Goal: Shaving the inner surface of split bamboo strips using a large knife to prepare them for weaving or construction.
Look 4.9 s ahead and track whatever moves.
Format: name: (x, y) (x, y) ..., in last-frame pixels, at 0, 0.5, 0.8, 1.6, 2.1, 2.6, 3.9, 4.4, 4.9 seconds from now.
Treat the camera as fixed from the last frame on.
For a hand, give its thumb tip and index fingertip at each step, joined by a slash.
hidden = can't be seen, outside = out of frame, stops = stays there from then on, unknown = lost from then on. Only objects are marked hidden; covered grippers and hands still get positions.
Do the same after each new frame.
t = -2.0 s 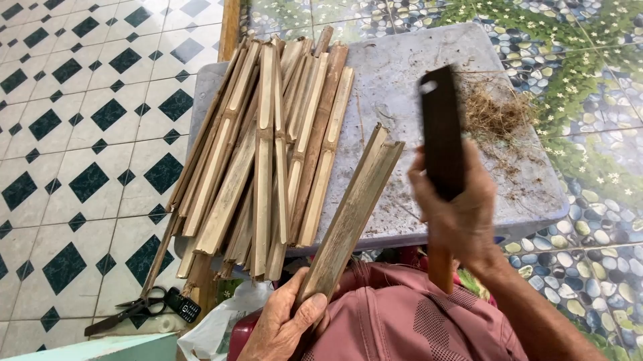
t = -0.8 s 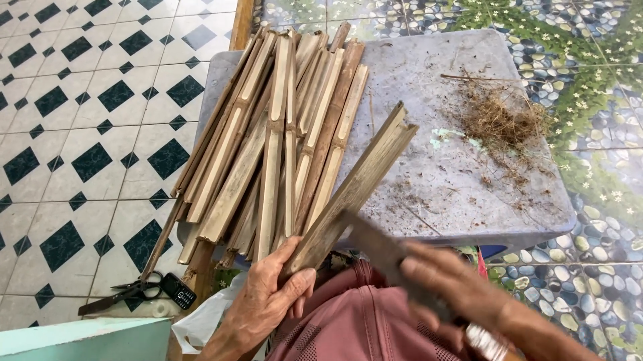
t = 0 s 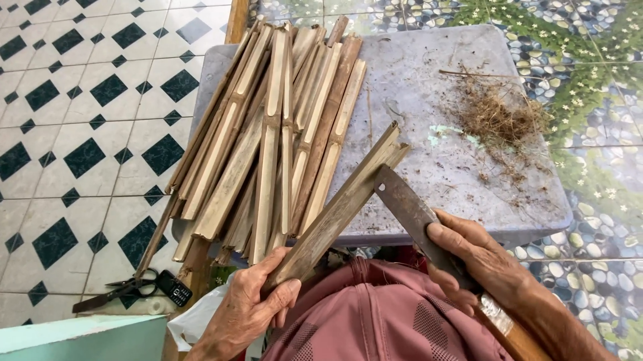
large knife with wooden handle: (452, 263) (466, 252) (458, 267) (474, 253) (482, 214) (559, 263) (456, 262) (488, 233) (474, 235)
split bamboo strip: (276, 285) (277, 291) (278, 294) (281, 296) (288, 279) (326, 230) (429, 141) (401, 142) (390, 150)
left hand: (301, 279)/(307, 265) (296, 287)/(297, 256) (296, 288)/(292, 252) (302, 295)/(304, 291) (306, 275)/(313, 269) (347, 230)/(342, 232) (419, 244)/(425, 230) (374, 239)/(381, 233) (362, 247)/(370, 229)
right hand: (427, 229)/(427, 245) (447, 221)/(439, 236) (429, 231)/(427, 248) (454, 216)/(446, 242) (472, 182)/(460, 167) (529, 231)/(544, 265) (422, 251)/(432, 257) (442, 218)/(426, 198) (440, 225)/(420, 201)

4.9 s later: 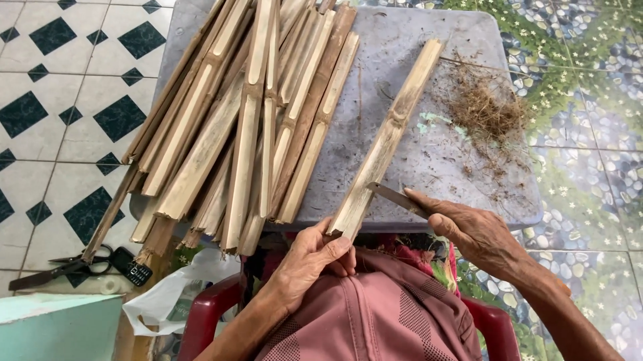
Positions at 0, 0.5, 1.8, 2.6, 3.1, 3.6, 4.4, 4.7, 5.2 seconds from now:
large knife with wooden handle: (464, 231) (478, 198) (454, 243) (469, 214) (447, 220) (438, 218) (522, 247) (528, 243) (478, 237)
split bamboo strip: (388, 135) (390, 139) (392, 136) (390, 137) (394, 138) (401, 141) (446, 181) (387, 187) (297, 186)
left hand: (352, 238)/(358, 218) (357, 248)/(360, 241) (357, 247)/(359, 236) (357, 246)/(360, 234) (348, 234)/(359, 251) (357, 237)/(361, 261) (398, 179)/(415, 113) (368, 165)/(380, 146) (300, 220)/(306, 172)
right hand: (432, 219)/(411, 191) (447, 171)/(448, 180) (430, 224)/(431, 233) (443, 188)/(445, 199) (448, 171)/(442, 181) (425, 189)/(420, 170) (510, 276)/(481, 228) (529, 270)/(491, 235) (489, 195)/(476, 159)

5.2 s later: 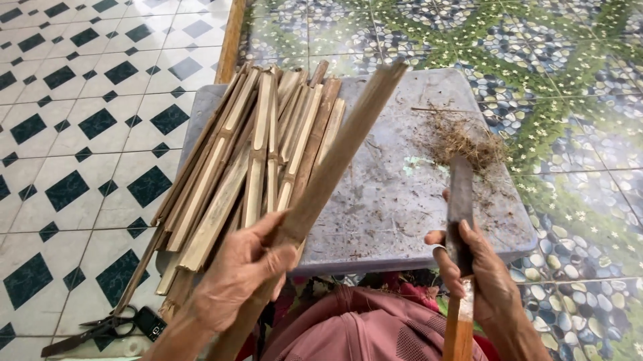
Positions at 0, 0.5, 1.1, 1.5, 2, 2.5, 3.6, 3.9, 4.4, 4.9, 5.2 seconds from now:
large knife with wooden handle: (460, 263) (425, 245) (408, 249) (427, 271) (406, 314) (405, 309) (409, 313) (431, 292) (412, 319) (434, 302) (444, 290)
split bamboo strip: (291, 229) (310, 244) (323, 255) (309, 258) (301, 261) (297, 267) (295, 274) (288, 273) (296, 277) (290, 284) (285, 290)
left hand: (292, 256)/(301, 218) (306, 254)/(326, 240) (325, 265)/(345, 238) (314, 266)/(326, 246) (311, 264)/(315, 230) (314, 268)/(320, 243) (310, 280)/(300, 239) (299, 278)/(298, 258) (310, 285)/(299, 244) (310, 289)/(299, 248) (304, 294)/(304, 261)
right hand: (461, 224)/(448, 194) (395, 240)/(392, 193) (383, 249)/(371, 221) (407, 272)/(411, 246) (375, 279)/(375, 275) (375, 274)/(359, 229) (378, 281)/(364, 235) (413, 257)/(403, 210) (384, 288)/(366, 244) (403, 263)/(386, 217) (420, 253)/(404, 207)

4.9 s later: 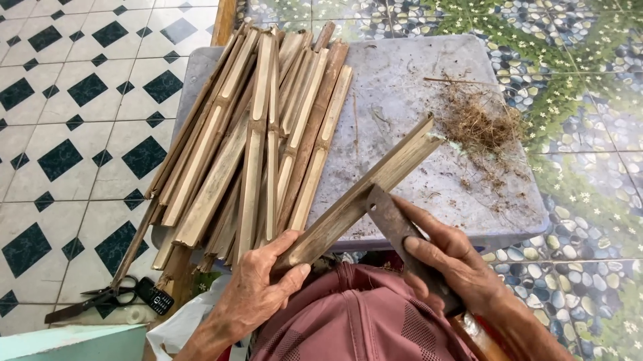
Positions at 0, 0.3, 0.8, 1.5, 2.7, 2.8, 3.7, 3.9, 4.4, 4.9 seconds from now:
large knife with wooden handle: (440, 286) (452, 274) (429, 293) (411, 308) (427, 293) (426, 290) (431, 276) (439, 274) (406, 306) (401, 311)
split bamboo strip: (288, 263) (283, 269) (287, 267) (291, 272) (286, 279) (284, 280) (268, 297) (267, 299) (288, 257) (287, 248)
left hand: (309, 268)/(298, 226) (303, 274)/(303, 239) (301, 274)/(304, 244) (312, 275)/(307, 230) (304, 282)/(296, 238) (304, 281)/(295, 238) (293, 298)/(285, 303) (292, 297)/(285, 313) (303, 255)/(306, 239) (308, 245)/(306, 235)
right hand: (409, 245)/(392, 196) (428, 235)/(413, 185) (404, 252)/(389, 204) (375, 273)/(354, 223) (396, 255)/(376, 221) (395, 251)/(371, 221) (399, 237)/(394, 240) (409, 223)/(398, 223) (368, 272)/(365, 281) (364, 275)/(355, 282)

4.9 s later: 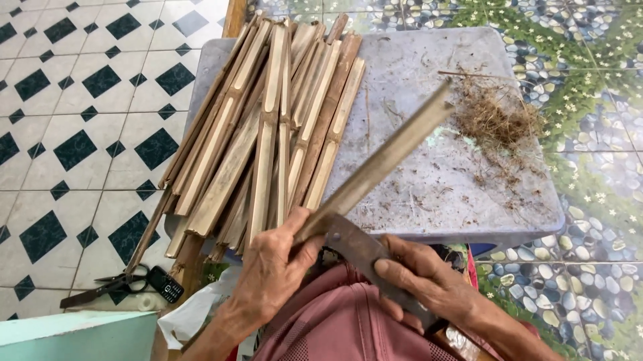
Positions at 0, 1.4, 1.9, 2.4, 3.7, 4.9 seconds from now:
large knife with wooden handle: (414, 304) (418, 305) (421, 306) (489, 249) (480, 258) (412, 308)
split bamboo strip: (299, 239) (281, 277) (280, 283) (255, 292) (275, 274) (305, 249)
left hand: (320, 236)/(319, 226) (305, 277)/(291, 241) (300, 282)/(286, 246) (273, 288)/(277, 279) (295, 270)/(298, 269) (321, 253)/(317, 222)
right hand: (377, 266)/(367, 274) (385, 267)/(383, 279) (389, 267)/(387, 275) (469, 197)/(463, 200) (465, 212)/(451, 212) (372, 271)/(373, 283)

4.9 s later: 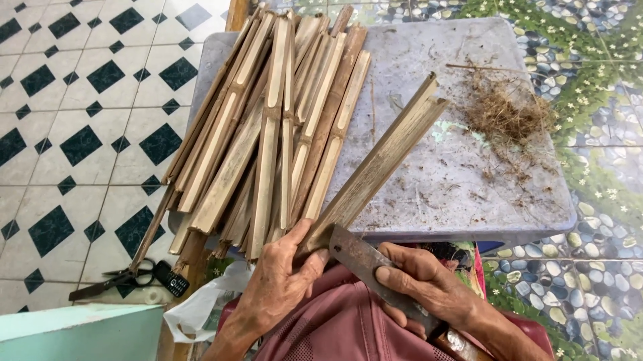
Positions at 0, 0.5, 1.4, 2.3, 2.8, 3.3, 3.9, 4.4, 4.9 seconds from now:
large knife with wooden handle: (417, 311) (455, 275) (445, 263) (451, 273) (421, 214) (440, 208) (426, 262) (465, 210) (457, 245)
split bamboo strip: (307, 249) (296, 288) (297, 268) (249, 157) (298, 175) (338, 174) (348, 175) (357, 183) (362, 189)
left hand: (324, 253)/(320, 221) (313, 286)/(289, 249) (312, 274)/(307, 224) (272, 149)/(290, 131) (280, 192)/(287, 156) (270, 254)/(281, 217) (290, 262)/(295, 223) (317, 274)/(314, 235) (327, 276)/(332, 240)
right hand: (376, 272)/(377, 285) (433, 229)/(422, 222) (421, 215)/(406, 215) (425, 220)/(408, 221) (392, 151)/(381, 154) (401, 161)/(389, 157) (396, 217)/(392, 221) (420, 184)/(433, 182) (421, 232)/(437, 231)

